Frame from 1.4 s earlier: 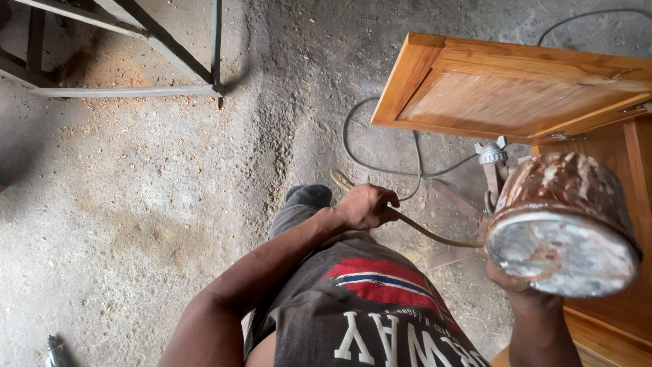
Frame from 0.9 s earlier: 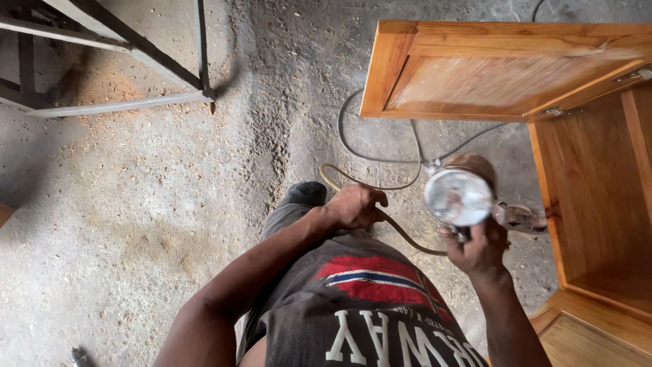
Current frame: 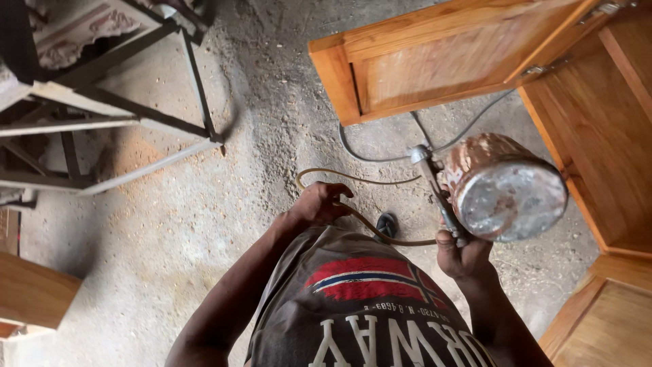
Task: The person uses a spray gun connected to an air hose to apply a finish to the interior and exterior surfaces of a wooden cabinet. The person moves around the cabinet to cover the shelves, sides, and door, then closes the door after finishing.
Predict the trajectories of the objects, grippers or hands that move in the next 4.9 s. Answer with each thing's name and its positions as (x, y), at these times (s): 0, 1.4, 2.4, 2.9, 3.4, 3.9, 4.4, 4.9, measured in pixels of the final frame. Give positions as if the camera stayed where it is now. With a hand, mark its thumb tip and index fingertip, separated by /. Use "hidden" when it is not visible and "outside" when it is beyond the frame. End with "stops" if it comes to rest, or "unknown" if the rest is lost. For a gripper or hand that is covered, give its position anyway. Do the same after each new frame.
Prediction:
metal spray gun with paint cup: (479, 194) (484, 177) (595, 153) (561, 118) (604, 149) (515, 142) (432, 172) (424, 156)
long tan air hose: (357, 213) (385, 211) (371, 200) (383, 209) (382, 210) (380, 213) (367, 175) (408, 244)
left hand: (349, 214)/(349, 195) (389, 217)/(392, 199) (367, 200)/(372, 185) (380, 210)/(385, 195) (378, 212)/(383, 197) (383, 217)/(388, 203) (400, 219)/(411, 200) (420, 209)/(450, 188)
right hand: (440, 233)/(448, 210) (487, 234)/(467, 208) (570, 180)/(541, 171) (551, 137)/(521, 142) (568, 187)/(544, 168) (483, 175)/(477, 178) (427, 212)/(437, 195) (423, 209)/(428, 190)

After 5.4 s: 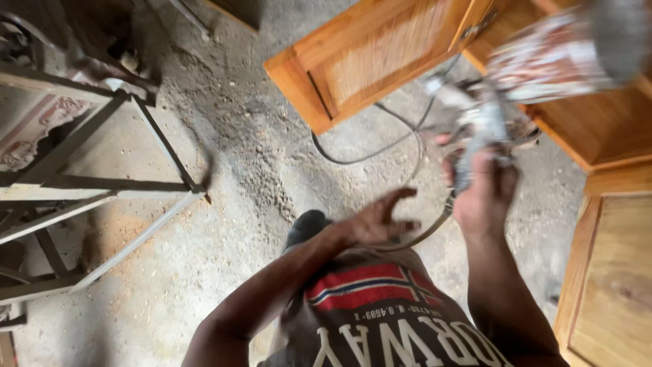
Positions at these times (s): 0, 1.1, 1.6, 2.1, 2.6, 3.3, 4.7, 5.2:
metal spray gun with paint cup: (520, 82) (406, 123) (512, 55) (408, 107) (509, 44) (422, 85) (565, 41) (368, 143)
long tan air hose: (407, 245) (348, 219) (360, 217) (354, 216) (359, 212) (359, 214) (363, 223) (364, 232)
left hand: (417, 229)/(412, 190) (344, 221)/(340, 210) (355, 220)/(351, 212) (351, 220)/(347, 206) (354, 217)/(350, 205) (359, 218)/(354, 203) (360, 227)/(356, 214) (369, 233)/(368, 216)
right hand: (483, 154)/(467, 134) (408, 169)/(409, 165) (484, 98)/(483, 108) (410, 160)/(409, 159) (484, 97)/(481, 101) (422, 147)/(417, 147) (533, 103)/(527, 105) (387, 188)/(400, 172)

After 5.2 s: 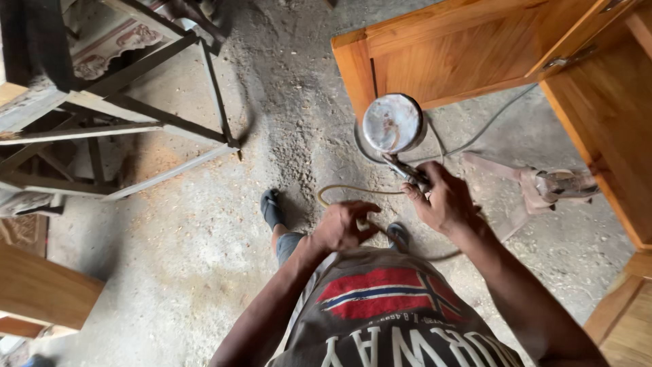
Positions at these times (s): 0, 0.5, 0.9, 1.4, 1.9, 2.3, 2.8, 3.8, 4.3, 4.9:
metal spray gun with paint cup: (394, 138) (431, 156) (427, 167) (573, 135) (606, 124) (594, 151) (551, 138) (510, 130) (514, 134) (623, 123)
long tan air hose: (375, 225) (368, 174) (374, 177) (391, 220) stops
left hand: (380, 227)/(381, 210) (418, 208)/(439, 183) (426, 215)/(446, 197) (404, 237)/(407, 204) (389, 220)/(387, 214) (388, 219)/(385, 212) (391, 226)/(387, 215) stops
right hand: (406, 185)/(421, 171) (431, 207)/(431, 191) (435, 217)/(437, 199) (531, 196)/(513, 176) (553, 191)/(540, 177) (529, 207)/(532, 183) (509, 189)/(510, 176) (477, 173)/(483, 176) (480, 175)/(482, 180) (560, 185)/(558, 179)

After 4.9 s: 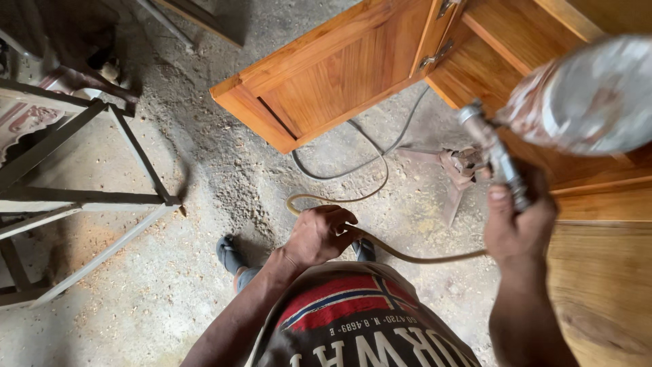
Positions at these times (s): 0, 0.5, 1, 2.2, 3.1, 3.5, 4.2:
metal spray gun with paint cup: (540, 117) (484, 5) (550, 20) (425, 157) (396, 161) (383, 197) (359, 152)
long tan air hose: (362, 232) (378, 222) (372, 231) (333, 258) (296, 227) (308, 212) (287, 159)
left hand: (358, 236)/(355, 223) (372, 227)/(370, 217) (365, 238)/(362, 225) (334, 261)/(331, 241) (293, 222)/(294, 211) (305, 212)/(308, 198) (309, 202)/(313, 194)
right hand: (500, 179)/(498, 172) outside/(514, 21) (558, 41)/(541, 76) (426, 249)/(416, 218) (381, 196)/(385, 197) (357, 226)/(374, 215) (345, 175)/(369, 173)

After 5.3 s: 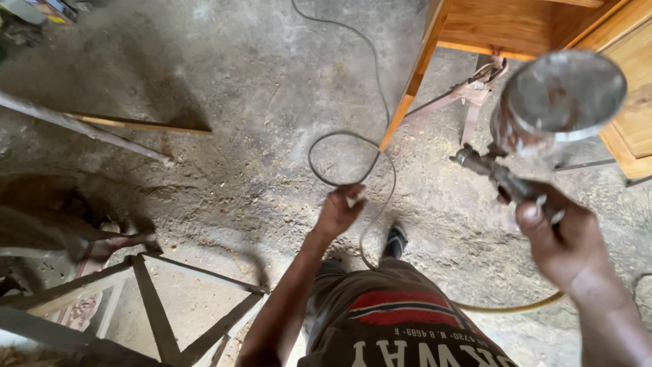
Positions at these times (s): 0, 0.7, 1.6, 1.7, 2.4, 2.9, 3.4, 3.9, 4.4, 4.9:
metal spray gun with paint cup: (530, 133) outside outside outside outside outside outside (591, 96) (470, 34) (468, 37)
long tan air hose: (364, 245) (439, 197) (538, 194) (548, 195) (611, 200) (613, 214) (488, 234) (339, 123) (351, 100) (358, 82)
wooden panel cabinet door: (418, 66) (395, 51) (531, 42) (542, 38) (550, 50) (545, 23) stops
left hand: (365, 199)/(364, 185) (341, 111)/(354, 113) (543, 159)/(559, 118) (561, 154)/(579, 110) (607, 132)/(611, 102) (574, 172)/(570, 161) (483, 240)/(474, 233) (328, 122)/(326, 119) (348, 102)/(346, 94) (352, 81)/(354, 70)
right hand: (519, 197)/(509, 196) outside/(635, 215) outside outside outside outside outside (544, 136)/(535, 126) (444, 68)/(456, 69) (440, 62)/(454, 65)

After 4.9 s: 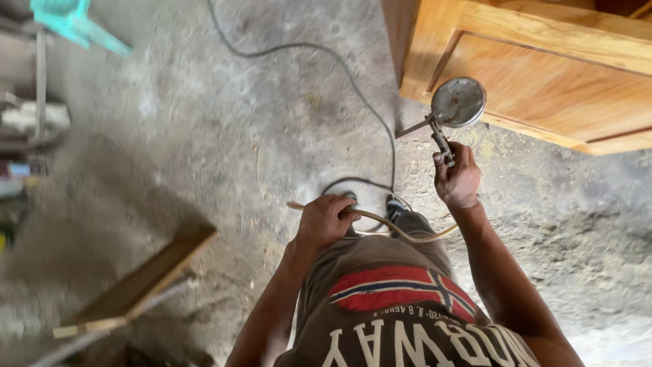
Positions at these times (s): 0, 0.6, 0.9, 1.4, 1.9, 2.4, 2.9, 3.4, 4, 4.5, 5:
metal spray gun with paint cup: (450, 114) (639, 164) (613, 199) outside (565, 244) (582, 256) outside (595, 228) outside outside (493, 229)
long tan air hose: (365, 213) (377, 201) (378, 209) (435, 236) (444, 245) (431, 233) (392, 196) (365, 163) (363, 154) (348, 178) (334, 176)
left hand: (359, 216)/(352, 201) (364, 198)/(368, 189) (371, 207)/(375, 196) (430, 235)/(435, 225) (440, 247)/(442, 237) (425, 231)/(431, 220) (384, 193)/(391, 182) (359, 156)/(367, 142) (354, 149)/(361, 139) (347, 174)/(357, 159) (331, 179)/(338, 167)
right hand: (436, 151)/(448, 143) (577, 173)/(570, 185) (547, 213)/(562, 213) (578, 317)/(605, 321) (535, 273)/(567, 270) (535, 271)/(565, 274) (566, 280)/(593, 280) (526, 221)/(535, 233) (573, 213)/(577, 223) (593, 278)/(589, 260) (414, 237)/(443, 215)

